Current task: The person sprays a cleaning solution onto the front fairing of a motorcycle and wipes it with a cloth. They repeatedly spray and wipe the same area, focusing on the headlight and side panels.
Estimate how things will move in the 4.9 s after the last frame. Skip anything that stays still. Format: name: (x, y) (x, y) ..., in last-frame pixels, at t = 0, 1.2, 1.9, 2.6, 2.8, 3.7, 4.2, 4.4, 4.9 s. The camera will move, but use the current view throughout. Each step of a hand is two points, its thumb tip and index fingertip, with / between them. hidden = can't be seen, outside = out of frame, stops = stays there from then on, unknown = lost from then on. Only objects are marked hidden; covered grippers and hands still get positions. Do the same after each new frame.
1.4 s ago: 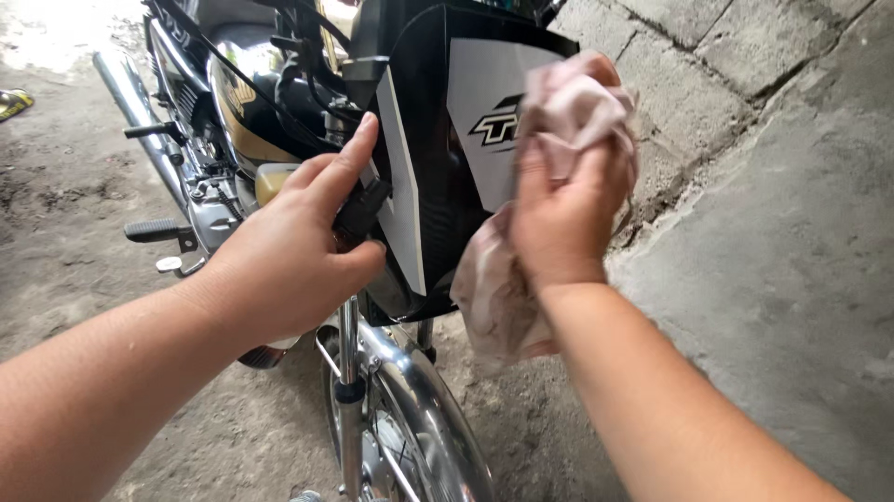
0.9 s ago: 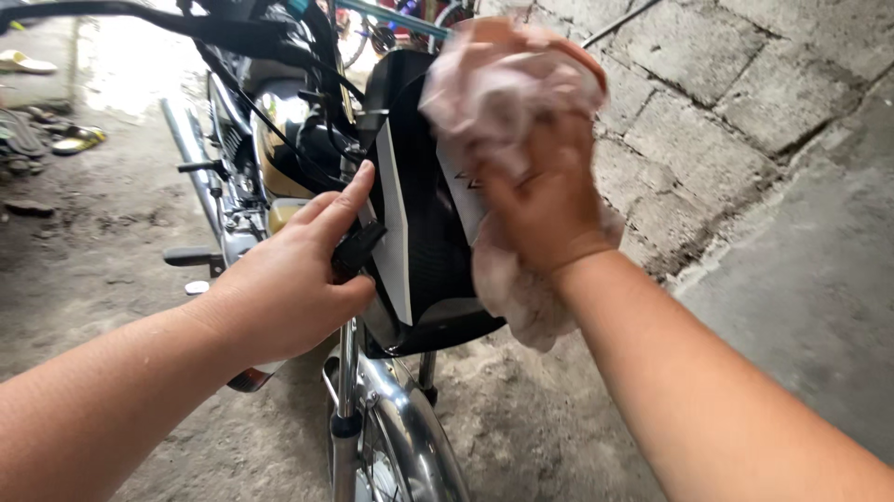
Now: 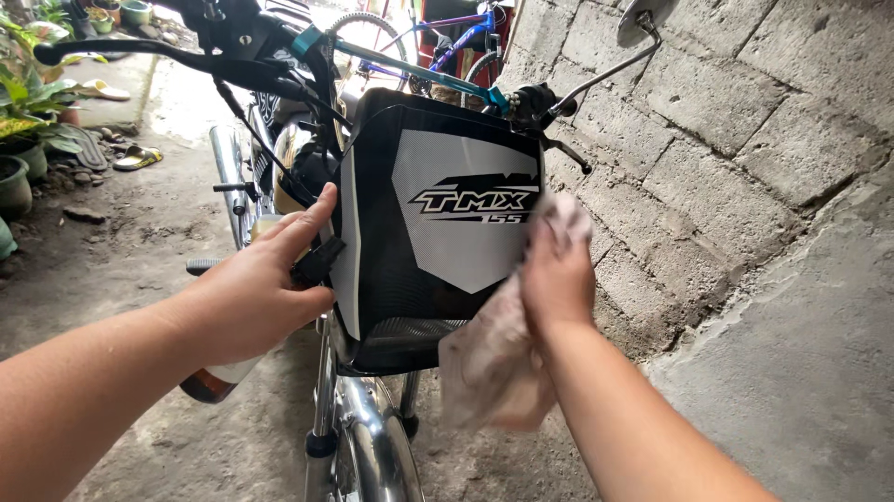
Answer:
pale pink cloth: (510, 328) (425, 408) (546, 186) (483, 374) (479, 409) (562, 180) (426, 247) (474, 156) (434, 262)
amber spray bottle with white label: (258, 328) (251, 308) (257, 306) (277, 310) (275, 309) (280, 317) (247, 403) (236, 401) (226, 395)
left hand: (323, 300)/(329, 184) (328, 280)/(337, 156) (328, 280)/(327, 166) (343, 282)/(331, 173) (336, 283)/(330, 170) (344, 288)/(333, 178) (313, 369)/(294, 264) (298, 362)/(262, 243) (275, 344)/(217, 238)
right hand: (540, 218)/(543, 220) (518, 315)/(476, 316) (491, 169)/(505, 130) (557, 281)/(516, 279) (539, 282)/(497, 289) (499, 154)/(518, 133) (375, 279)/(324, 232) (418, 140)/(405, 124) (330, 308)/(287, 268)

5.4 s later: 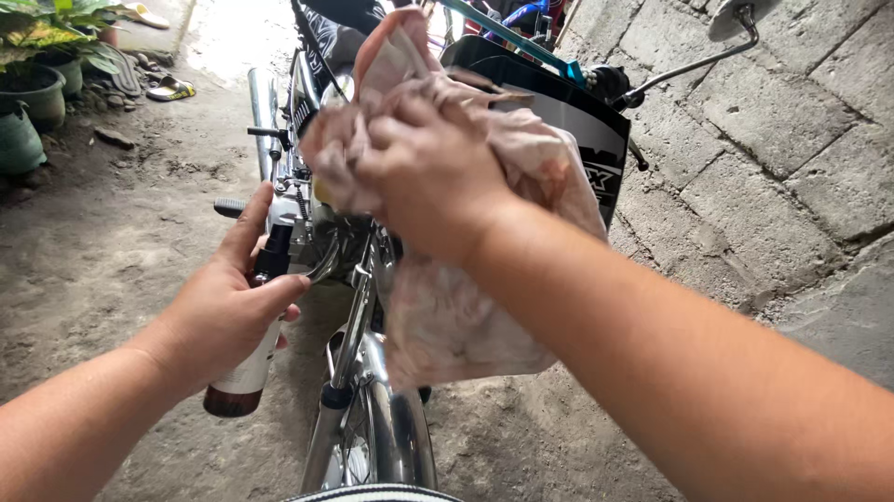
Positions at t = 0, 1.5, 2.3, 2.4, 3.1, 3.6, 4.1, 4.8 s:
pale pink cloth: (461, 202) (540, 253) (498, 180) (535, 213) (468, 232) (492, 350) (467, 358) (430, 383)
amber spray bottle with white label: (254, 328) (293, 228) (317, 230) (321, 232) (321, 202) (357, 236) (364, 239) (372, 237)
left hand: (302, 287)/(264, 188) (367, 207)/(402, 161) (395, 200)/(392, 120) (398, 217)/(398, 135) (378, 181)/(388, 100) (401, 244)/(448, 125) (416, 247)/(463, 121) (413, 251)/(474, 133)
right hand: (381, 186)/(363, 164) (589, 180)/(587, 155) (441, 166)/(430, 116) (521, 135)/(541, 92) (412, 286)/(421, 244) (602, 247)/(595, 240) (561, 312)/(521, 297) (509, 318)/(490, 307)

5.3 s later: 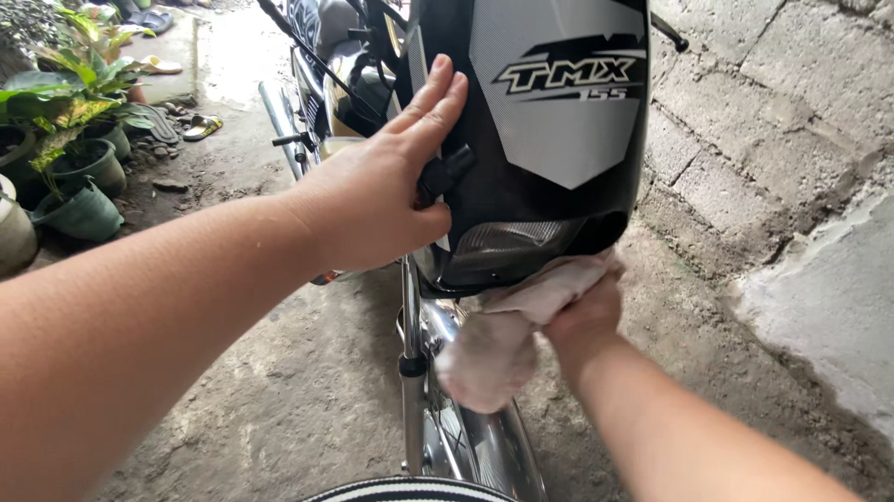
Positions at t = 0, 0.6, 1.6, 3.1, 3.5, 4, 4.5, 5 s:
pale pink cloth: (510, 323) (444, 351) (481, 339) (532, 101) (541, 114) (574, 115) (572, 149) (547, 111)
amber spray bottle with white label: (391, 216) (392, 213) (398, 207) (399, 197) (434, 230) (453, 272) (451, 278) (451, 280)
left hand: (431, 223)/(463, 70) (429, 220)/(456, 68) (431, 213)/(462, 63) (402, 208)/(454, 79) (448, 249)/(470, 122) (471, 290)/(475, 174) (466, 295)/(446, 197) (464, 300)/(446, 205)
right hand: (613, 259)/(576, 229) (536, 268)/(487, 251) (573, 270)/(528, 247) (472, 165)/(486, 101) (504, 185)/(504, 105) (551, 159)/(537, 112) (549, 179)/(551, 116) (512, 137)/(515, 77)

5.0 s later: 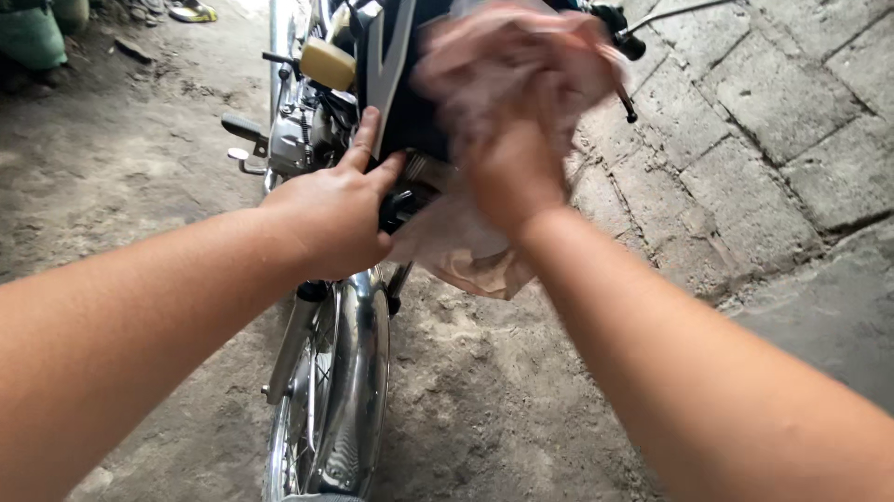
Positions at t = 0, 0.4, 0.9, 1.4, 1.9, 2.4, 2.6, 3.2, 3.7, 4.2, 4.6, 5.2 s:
pale pink cloth: (503, 119) (468, 107) (484, 124) (565, 109) (567, 98) (551, 170) (559, 175) (555, 140) (560, 110) (579, 159) (590, 115) (570, 142)
amber spray bottle with white label: (370, 223) (379, 234) (391, 219) (464, 192) (450, 188) (450, 207) (443, 208) (439, 209) (450, 190) (443, 216) (437, 196) (457, 202)
left hand: (374, 242)/(392, 160) (383, 249)/(390, 157) (413, 241)/(400, 161) (478, 212)/(496, 96) (460, 207)/(459, 89) (474, 196)/(474, 85) (471, 196)/(474, 85) (467, 204)/(460, 86) (466, 200)/(471, 82) (459, 217)/(448, 101) (449, 207)/(444, 92) (466, 208)/(471, 89)
right hand: (468, 126)/(488, 81) (436, 108)/(437, 67) (477, 186)/(477, 123) (544, 124)/(571, 71) (545, 104)/(576, 50) (531, 218)/(549, 160) (540, 216)/(543, 159) (519, 146)/(577, 88) (552, 95)/(583, 44) (552, 186)/(560, 130) (559, 155)/(579, 86) (549, 189)/(568, 121)

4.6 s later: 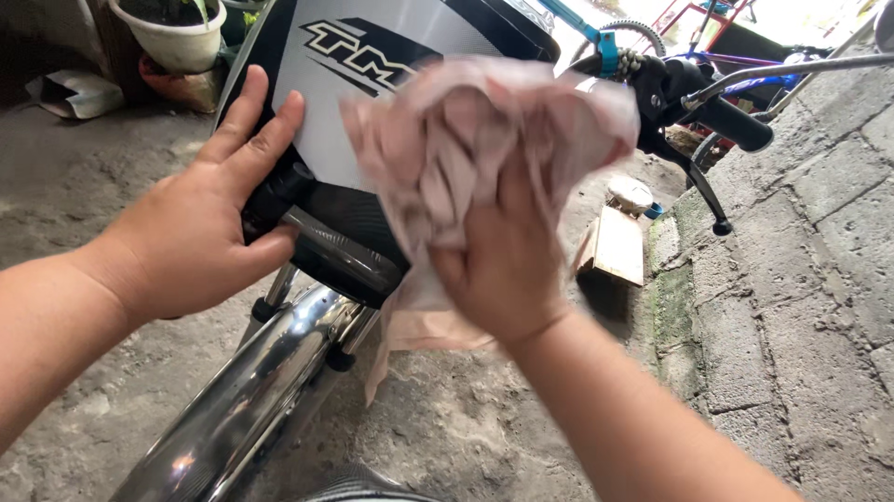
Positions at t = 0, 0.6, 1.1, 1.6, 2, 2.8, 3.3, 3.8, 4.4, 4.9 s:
pale pink cloth: (475, 174) (453, 209) (426, 179) (479, 137) (433, 170) (369, 121) (328, 127) (400, 131) (418, 145) (375, 174)
amber spray bottle with white label: (251, 223) (251, 235) (253, 246) (279, 291) (291, 289) (244, 359) (271, 325) (264, 327) (222, 291) (216, 288)
left hand: (283, 244)/(295, 103) (292, 252)/(306, 102) (282, 251)/(297, 107) (306, 306)/(334, 162) (310, 310)/(332, 179) (288, 358)/(318, 247) (314, 332)/(339, 237) (318, 266)/(339, 234) (268, 208)/(295, 205) (268, 195)/(295, 205)
right hand: (421, 220)/(448, 125) (414, 265)/(443, 175) (402, 227)/(429, 141) (456, 131)/(480, 58) (406, 216)/(427, 115) (328, 85)/(317, 25) (273, 177)/(265, 160) (291, 62)/(325, 27) (349, 40)/(373, 7) (361, 227)/(361, 159)

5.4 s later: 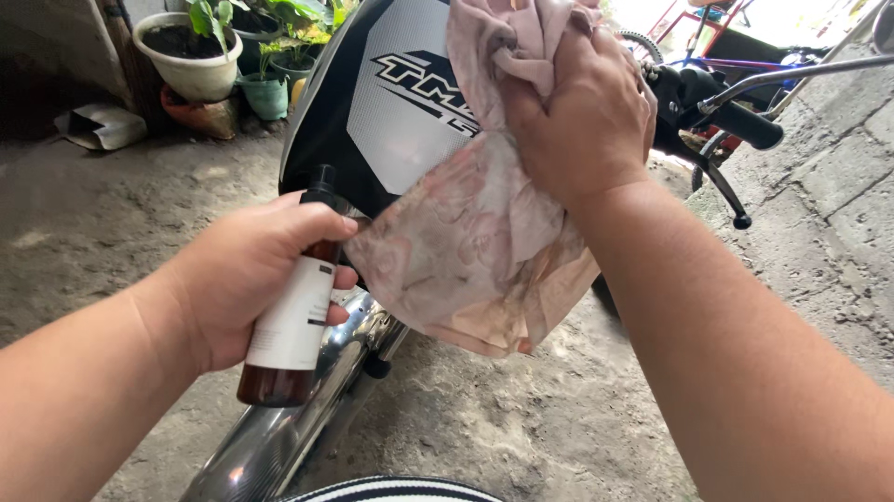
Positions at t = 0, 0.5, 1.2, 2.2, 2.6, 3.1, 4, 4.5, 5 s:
pale pink cloth: (496, 181) (508, 154) (448, 145) (484, 254) (508, 185) (467, 276) (389, 312) (476, 273) (410, 319)
amber spray bottle with white label: (295, 300) (294, 248) (305, 255) (301, 241) (343, 216) (343, 223) (344, 225) (345, 229) (345, 232)
left hand: (342, 225)/(348, 223) (355, 222)/(332, 97) (358, 245)/(355, 104) (362, 214)/(350, 101) (402, 208)/(422, 71) (402, 218)/(419, 76) (396, 222)/(414, 78) (389, 229)/(418, 87) (387, 228)/(418, 82)
right hand: (504, 66)/(564, 16) (490, 90)/(551, 2) (388, 44)/(404, 16) (431, 297)/(451, 218) (482, 183)/(521, 109) (424, 313)/(466, 243) (501, 245)/(431, 241) (565, 194)/(531, 182) (529, 232)/(459, 224)

